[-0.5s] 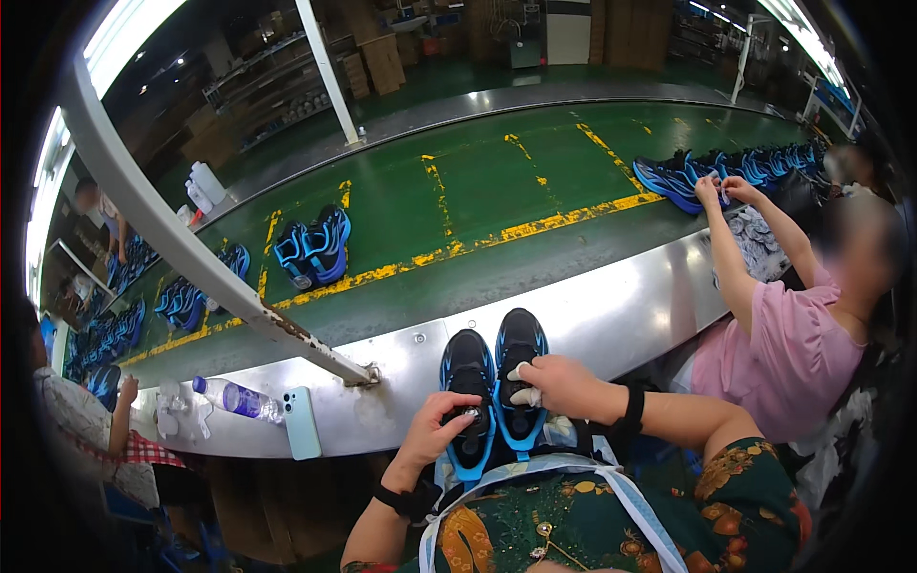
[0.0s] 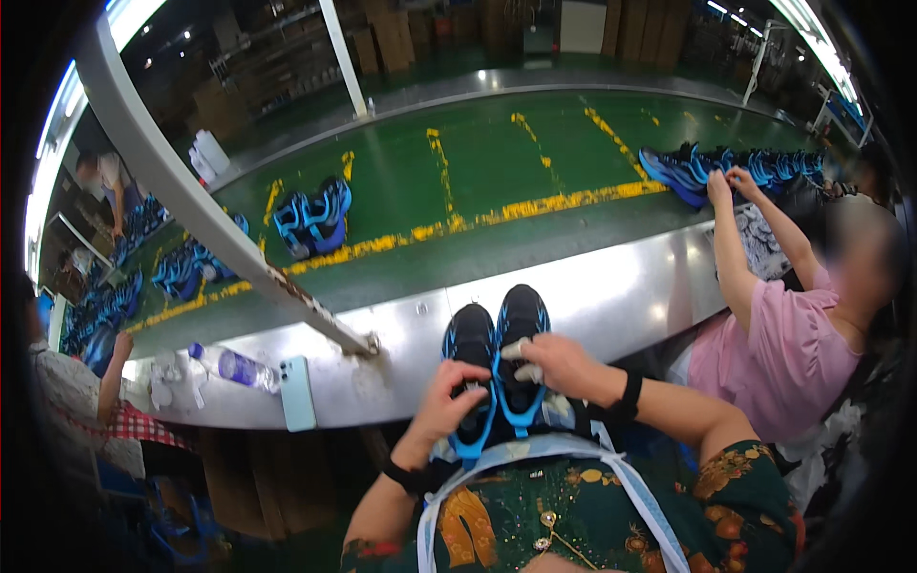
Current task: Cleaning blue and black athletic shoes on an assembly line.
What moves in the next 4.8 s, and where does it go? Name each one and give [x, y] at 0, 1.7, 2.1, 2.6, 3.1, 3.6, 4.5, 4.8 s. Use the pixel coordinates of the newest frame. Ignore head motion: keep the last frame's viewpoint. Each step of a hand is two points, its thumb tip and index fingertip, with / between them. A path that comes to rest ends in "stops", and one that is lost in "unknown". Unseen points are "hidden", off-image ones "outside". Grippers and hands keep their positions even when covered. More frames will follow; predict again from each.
left hand: [477, 393]/[481, 372] [475, 387]/[482, 365] [475, 386]/[481, 366] [474, 386]/[472, 352] [480, 399]/[489, 373] [484, 398]/[487, 365] [479, 399]/[472, 361] [474, 396]/[476, 372]
right hand: [520, 375]/[511, 353] [529, 357]/[531, 341] [529, 364]/[534, 346] [521, 350]/[518, 330] [489, 353]/[482, 337] [489, 344]/[480, 331] [492, 341]/[482, 329] [500, 335]/[490, 323]

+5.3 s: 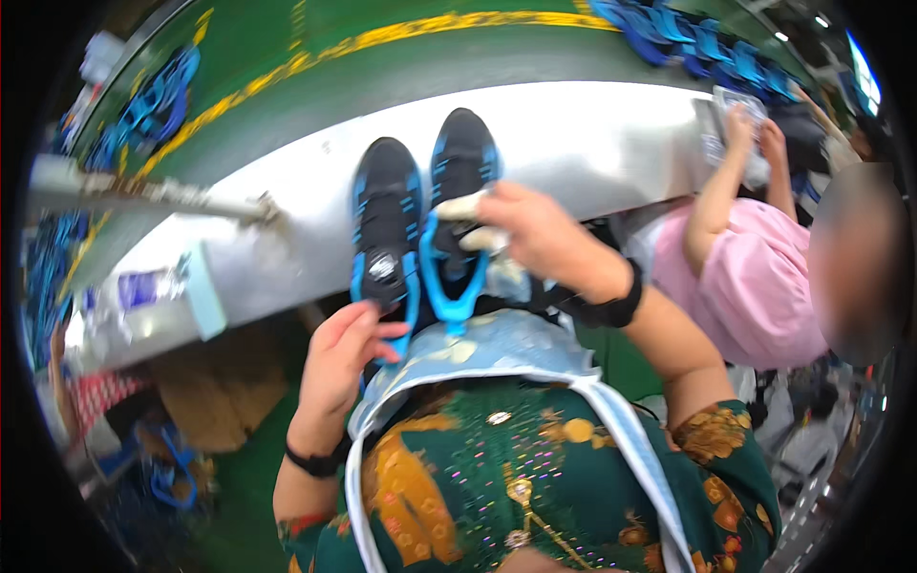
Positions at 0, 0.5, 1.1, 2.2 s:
black and blue athletic shoe: [385, 236] [379, 223] [384, 198] [365, 239]
left hand: [365, 314]/[385, 305] [337, 288]/[353, 276] [364, 278]/[372, 273] [374, 287]/[395, 293]
right hand: [464, 248]/[443, 212] [434, 251]/[431, 218] [373, 273]/[362, 252] [395, 263]/[371, 245]

